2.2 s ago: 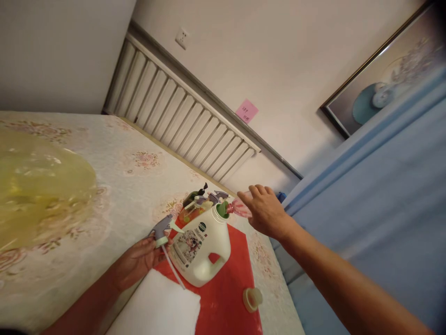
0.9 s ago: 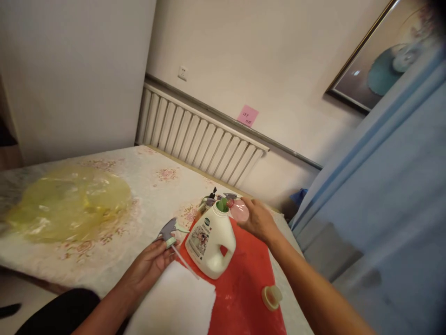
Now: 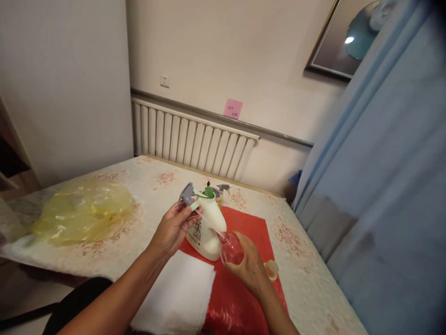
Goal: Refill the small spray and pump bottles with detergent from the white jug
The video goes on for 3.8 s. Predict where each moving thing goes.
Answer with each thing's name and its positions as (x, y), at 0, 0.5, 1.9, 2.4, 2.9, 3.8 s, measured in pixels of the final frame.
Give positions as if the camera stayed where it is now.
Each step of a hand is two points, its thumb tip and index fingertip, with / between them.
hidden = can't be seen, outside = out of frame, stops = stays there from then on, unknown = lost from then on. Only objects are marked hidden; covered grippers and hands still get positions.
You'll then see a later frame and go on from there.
pink translucent spray bottle: (231, 248) (226, 256) (224, 221) (224, 223) stops
grey trigger spray head of the pink bottle: (188, 195) (222, 228) (229, 205) (229, 208) stops
left hand: (193, 206)/(192, 200) (223, 241)/(226, 228) unknown
right hand: (229, 260)/(233, 232) (222, 267)/(226, 238) (218, 224)/(226, 213) (217, 225)/(226, 214) stops

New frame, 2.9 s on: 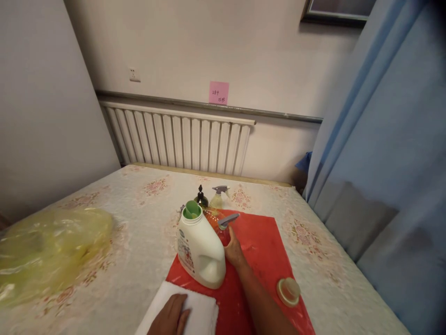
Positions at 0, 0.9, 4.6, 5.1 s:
left hand: (189, 310)/(189, 298) (188, 311)/(188, 298) (223, 286)/(227, 309) (223, 287)/(228, 307)

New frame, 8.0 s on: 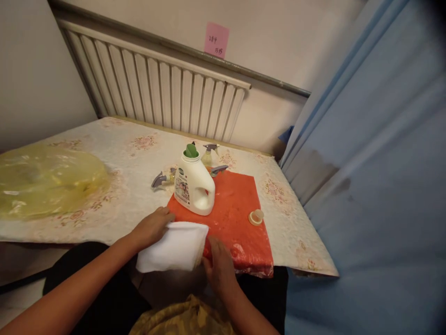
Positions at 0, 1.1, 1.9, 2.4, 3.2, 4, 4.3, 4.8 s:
white folded cloth: (174, 248) (225, 263) (226, 239) (225, 239) (225, 242) (224, 242) (240, 242) (224, 268)
left hand: (166, 226)/(170, 228) (210, 235)/(213, 234) (227, 226)/(230, 216) (227, 227)/(230, 216) (227, 230)/(229, 218) (218, 228)/(218, 222) (236, 249)/(241, 248) (210, 276)/(213, 275)
right hand: (208, 259)/(208, 238) (254, 244)/(252, 236) (232, 228)/(229, 215) (232, 229)/(229, 215) (231, 231)/(229, 218) (232, 231)/(230, 217) (244, 228)/(246, 213) (243, 254)/(239, 253)

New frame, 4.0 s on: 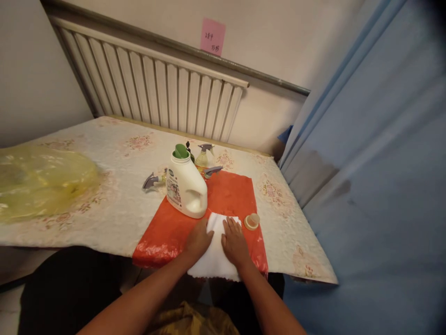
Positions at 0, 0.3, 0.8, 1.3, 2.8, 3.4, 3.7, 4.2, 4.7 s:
white folded cloth: (216, 247) (232, 247) (214, 277) (163, 261) (174, 251) stops
left hand: (211, 232)/(210, 225) (228, 256)/(233, 254) (195, 287)/(199, 286) (146, 238)/(147, 242) (169, 233)/(172, 219) (170, 231)/(171, 217) (169, 230)/(171, 218) (169, 231)/(170, 218) (173, 234)/(176, 220)
right hand: (225, 235)/(224, 220) (238, 232)/(240, 216) (234, 261)/(230, 260) (189, 232)/(189, 234) (199, 222)/(198, 221) (199, 222)/(199, 224) (197, 226)/(199, 225) (200, 230)/(200, 232) (201, 230)/(201, 227)

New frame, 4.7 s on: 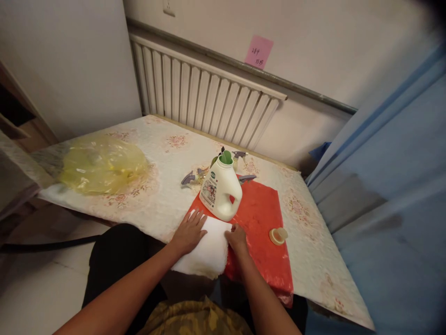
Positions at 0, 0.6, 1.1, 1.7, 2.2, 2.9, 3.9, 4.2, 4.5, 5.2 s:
yellow translucent spray bottle: (201, 174) (201, 174) (201, 174) (202, 176) (197, 179) (186, 186) (216, 239) (226, 241) (226, 236) (226, 240)
grey trigger spray head of the yellow bottle: (189, 179) (189, 179) (189, 179) (197, 173) hidden hidden hidden hidden (228, 210) (240, 212)
left hand: (204, 230)/(207, 217) (204, 231)/(206, 217) (192, 197)/(194, 187) (198, 179)/(196, 174) unknown
right hand: (230, 232)/(229, 229) (210, 241)/(213, 226) (209, 242)/(211, 228) (208, 243)/(210, 228) (207, 243)/(211, 229) (209, 242)/(211, 229) (210, 246)/(222, 222) (216, 245)/(229, 223) (223, 242)/(235, 222) (236, 231)/(239, 218)

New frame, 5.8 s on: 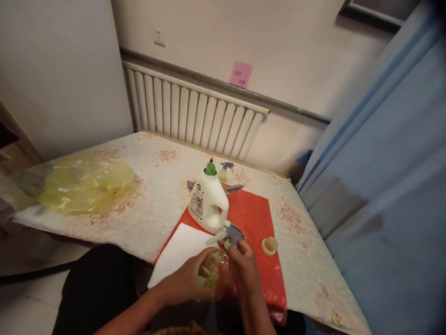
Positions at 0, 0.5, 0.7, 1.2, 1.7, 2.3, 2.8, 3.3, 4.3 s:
yellow translucent spray bottle: (213, 269) (215, 270) (216, 270) (216, 288) (216, 282) (219, 286) (216, 278) stops
grey trigger spray head of the yellow bottle: (233, 234) (234, 232) (236, 234) (240, 234) (245, 229) (251, 222) (264, 211) (273, 212) (269, 216)
left hand: (216, 299)/(223, 252) (217, 295)/(224, 254) (220, 291)/(221, 254) (212, 305)/(232, 270) (215, 302)/(232, 263) (214, 314)/(232, 269) (208, 309)/(220, 260) (208, 303)/(215, 255) (206, 301)/(214, 252)

